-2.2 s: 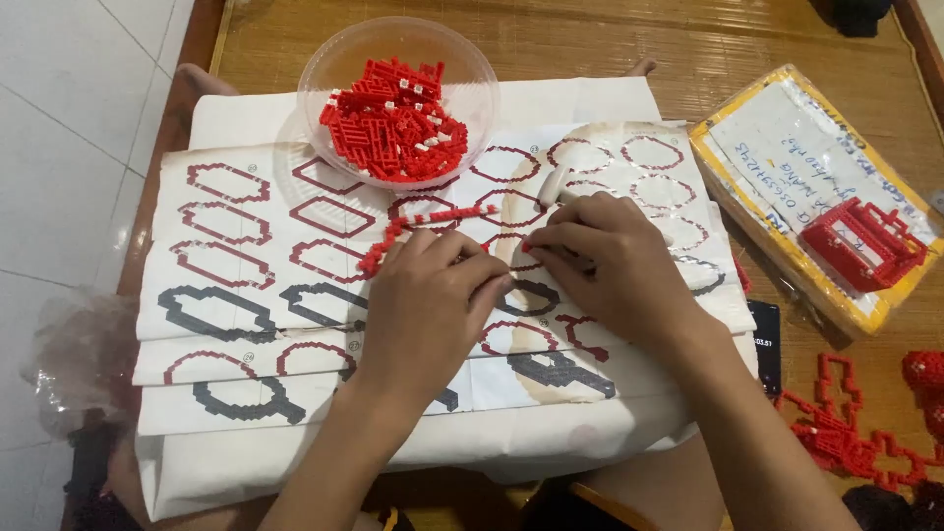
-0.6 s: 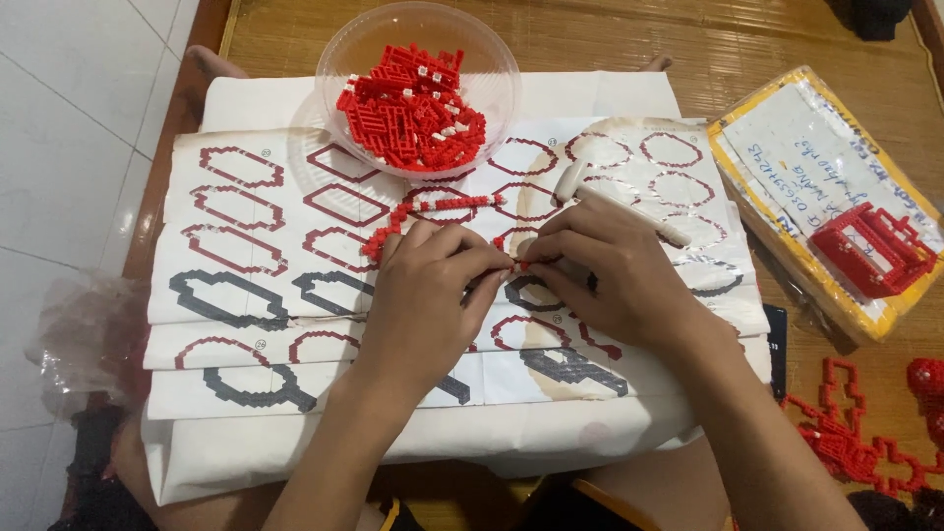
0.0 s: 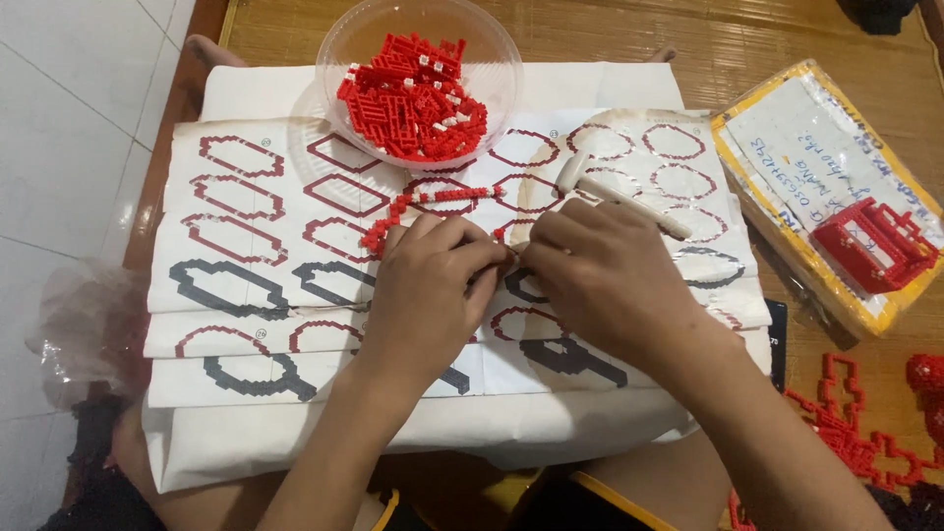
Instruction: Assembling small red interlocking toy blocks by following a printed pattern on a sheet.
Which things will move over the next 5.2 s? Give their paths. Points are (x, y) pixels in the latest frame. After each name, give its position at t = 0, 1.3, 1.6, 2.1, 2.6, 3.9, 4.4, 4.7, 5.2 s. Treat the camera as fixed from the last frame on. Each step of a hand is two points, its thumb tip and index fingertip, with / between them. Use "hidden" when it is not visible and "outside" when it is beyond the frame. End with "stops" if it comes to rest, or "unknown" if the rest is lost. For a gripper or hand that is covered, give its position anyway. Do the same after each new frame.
U-shaped red and white block assembly: (401, 211) (410, 218) (454, 244) (454, 268) (464, 280) (463, 286) (464, 286) (464, 287) (465, 275)
small white mallet: (617, 199) (601, 193) (642, 210) hidden hidden hidden hidden hidden (564, 211)
tiny red block: hidden (528, 262) (518, 270) (521, 303) (534, 305) stops
tiny red block: hidden hidden (505, 235) (519, 239) (532, 242) (518, 241) (516, 241) (519, 243) (522, 227)
left hand: (495, 265)/(505, 258) (508, 277)/(515, 263) (460, 243)/(471, 223) (479, 232)/(489, 229) (495, 237)/(499, 233) (493, 246)/(506, 237) (495, 246)/(506, 236) (496, 246)/(505, 238) (494, 236)/(500, 221)
right hand: (536, 254)/(539, 269) (581, 195)/(578, 165) (505, 240)/(503, 234) (532, 246)/(528, 237) (539, 249)/(529, 238) (540, 238)/(528, 230) (536, 235)/(526, 234) (539, 257)/(511, 236) (574, 215)/(557, 199)

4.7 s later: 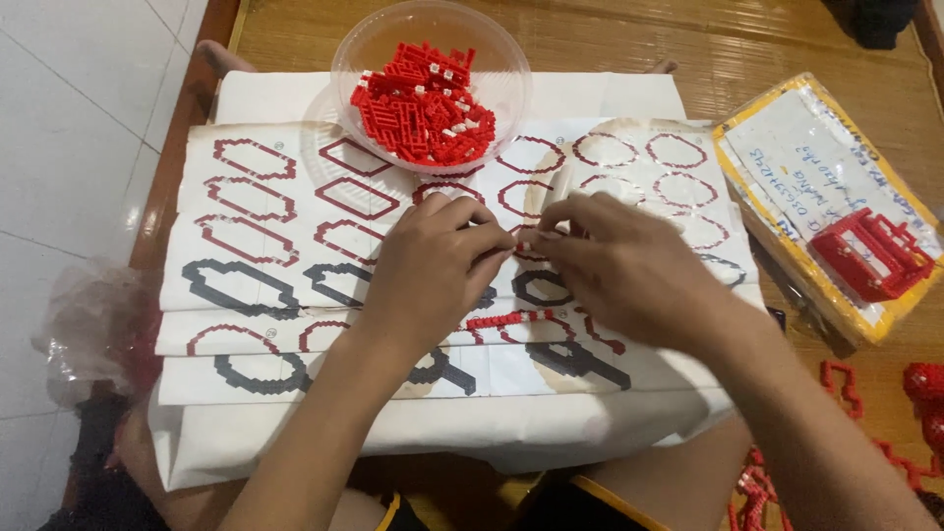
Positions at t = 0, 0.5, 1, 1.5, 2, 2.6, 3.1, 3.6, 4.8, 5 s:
U-shaped red and white block assembly: (472, 289) (473, 278) (472, 276) (447, 280) (460, 243) (449, 233) (452, 238) stops
small white mallet: hidden (572, 217) (574, 208) (590, 196) (610, 185) (583, 167) stops
tiny red block: (549, 313) (549, 313) (549, 313) (542, 303) (557, 266) hidden hidden hidden (524, 256) (524, 256)
tiny red block: (527, 246) (530, 231) (530, 231) (529, 231) (539, 199) (524, 184) (512, 190) (528, 194) stops
left hand: (504, 249)/(512, 241) (501, 239)/(508, 225) (496, 240)/(505, 233) (489, 336)/(460, 227) (485, 288)/(468, 201) (456, 273)/(437, 221) (440, 259)/(437, 207) (438, 255)/(439, 209) (423, 249)/(431, 207) (424, 250)/(429, 202)
right hand: (546, 261)/(519, 240) (581, 220)/(564, 204) (581, 215)/(557, 215) (586, 196)/(579, 186) (606, 184)/(604, 174) (538, 254)/(533, 227) (524, 262)/(520, 239) (522, 267)/(527, 259) (472, 58)/(467, 56) (479, 20)/(478, 18)

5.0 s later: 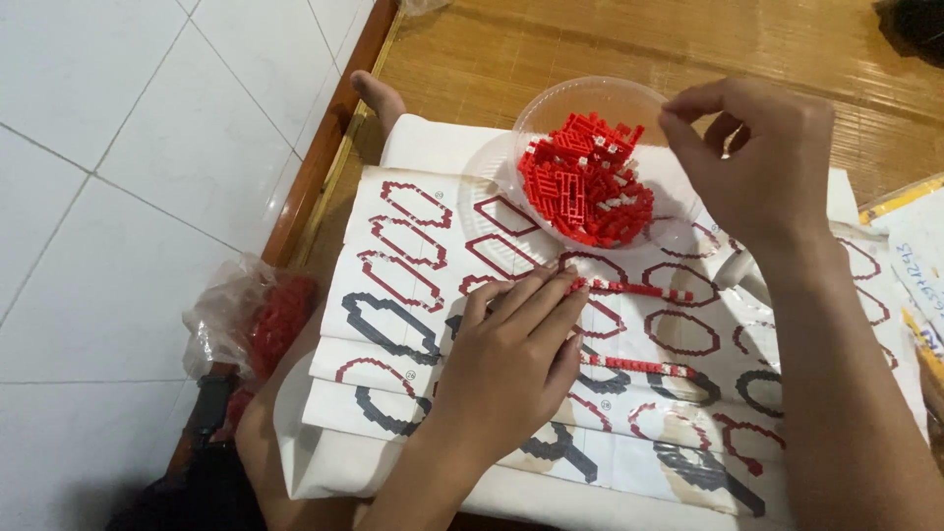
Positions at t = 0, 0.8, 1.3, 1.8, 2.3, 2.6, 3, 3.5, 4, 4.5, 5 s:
right hand: (668, 112)/(669, 111) (731, 80)/(730, 81) (718, 102)/(712, 106) (712, 109)/(706, 115) (708, 112)/(702, 116) (709, 112)/(703, 117) (706, 114)/(702, 118) stops

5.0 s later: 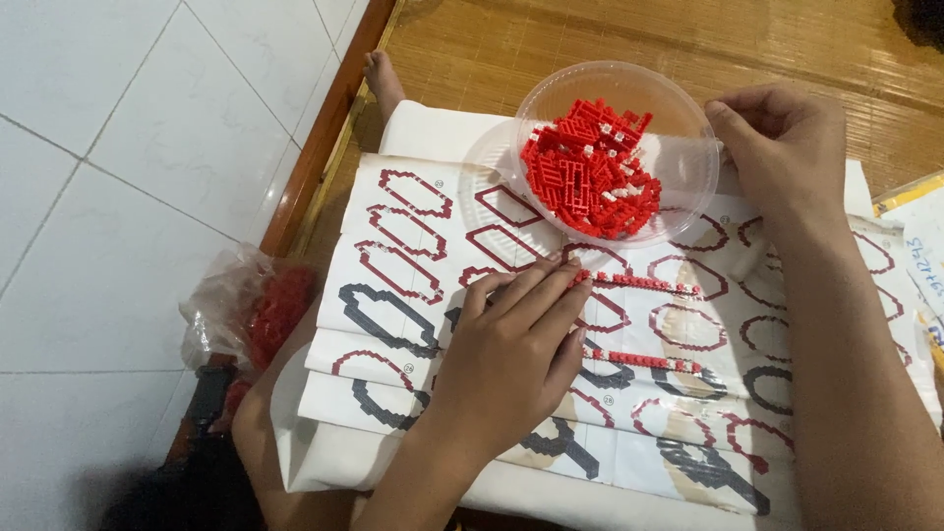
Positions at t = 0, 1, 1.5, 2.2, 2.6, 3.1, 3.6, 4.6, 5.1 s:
left hand: (578, 327)/(594, 282) (581, 328)/(593, 284) (580, 327)/(593, 283) (580, 327)/(593, 283) (585, 326)/(597, 279) (562, 201)/(585, 160) (567, 185)/(591, 145) (585, 165)/(616, 185) (621, 160)/(639, 177)
right hand: (713, 105)/(707, 109) (709, 106)/(706, 108) (711, 106)/(707, 112) (711, 108)/(707, 112) (726, 92)/(721, 88) (653, 164)/(627, 155) (702, 157)/(710, 142) (707, 149)/(677, 136) (723, 149)/(702, 141)

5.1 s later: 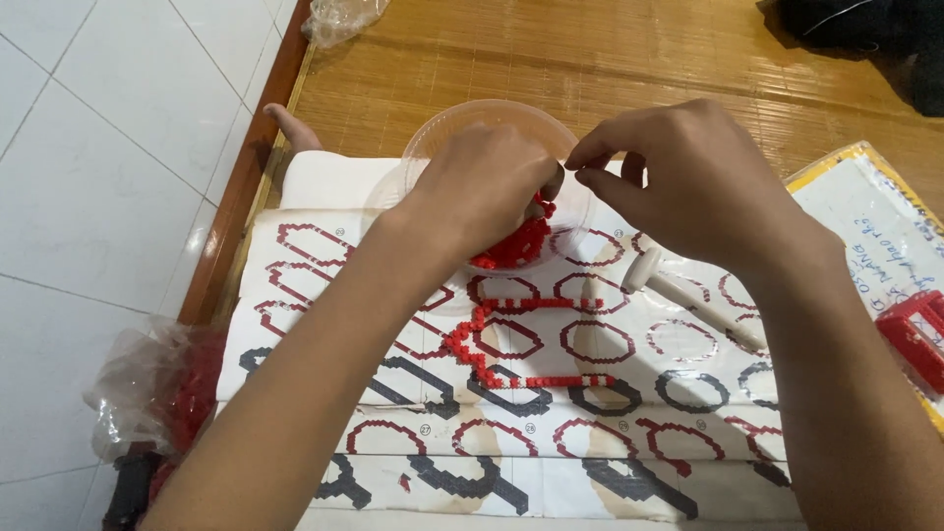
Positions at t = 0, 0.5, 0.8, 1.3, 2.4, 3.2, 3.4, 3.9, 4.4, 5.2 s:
U-shaped red and white block assembly: (499, 341) (499, 341) (499, 341) (499, 341) (482, 312) (478, 310) (479, 311) (472, 303) stops
short red block: (571, 167) (586, 165) (549, 183) (596, 203) (596, 329) (598, 333) (600, 336) (603, 353) (588, 354) (578, 357)
left hand: (513, 190)/(533, 204) (531, 205)/(538, 197) (531, 197)/(553, 177) (528, 240)/(518, 243) (551, 373)/(557, 369) (553, 371)/(554, 368) (555, 372)/(554, 370) (554, 370)/(552, 359) (561, 364)/(559, 362) (559, 365)/(562, 361)
right hand: (590, 174)/(573, 167) (599, 179)/(589, 170) (558, 205)/(539, 182) (587, 210)/(595, 195) (611, 344)/(599, 333) (608, 348)/(603, 341) (611, 346)/(601, 340) (608, 362)/(597, 351) (593, 367)/(583, 344) (588, 365)/(580, 351)

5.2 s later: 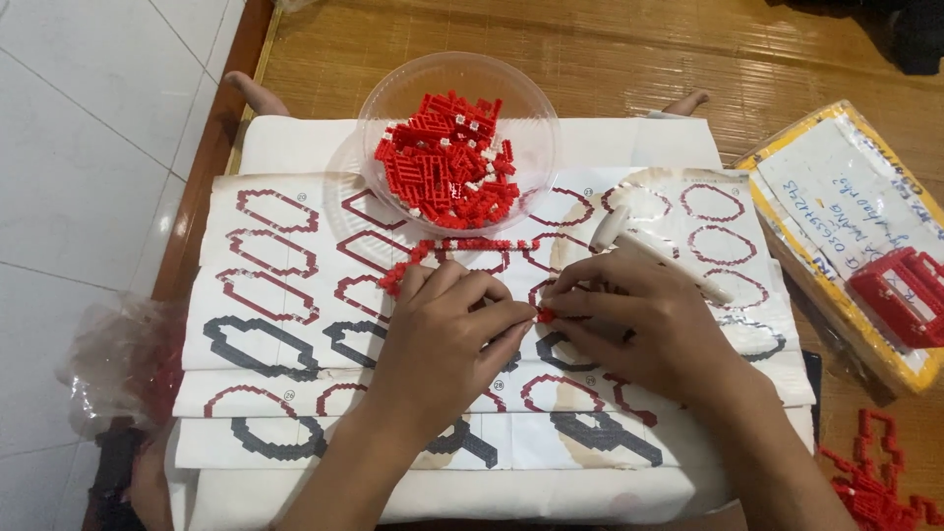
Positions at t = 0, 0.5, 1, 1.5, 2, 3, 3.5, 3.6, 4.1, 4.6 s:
U-shaped red and white block assembly: (429, 261) (425, 262) (424, 262) (425, 264) (426, 274) (449, 308) (423, 311) stops
tiny red block: (535, 243) (535, 243) (535, 243) (535, 243) (535, 243) (514, 260) (528, 263) stops
left hand: (525, 322)/(528, 318) (523, 323)/(528, 318) (524, 322)/(527, 319) (524, 321)/(527, 320) (525, 325)/(532, 317) (456, 291)/(462, 268) (452, 285)/(464, 269) (450, 285)/(464, 266) (447, 272)/(460, 248) (406, 138)/(423, 142)
right hand: (554, 321)/(545, 307) (556, 324)/(548, 306) (558, 325)/(549, 305) (553, 323)/(548, 311) (560, 321)/(552, 317) (561, 153)/(539, 148) (491, 158)/(471, 169) (488, 167)/(483, 169) (505, 162)/(481, 171) (483, 163)/(469, 157)

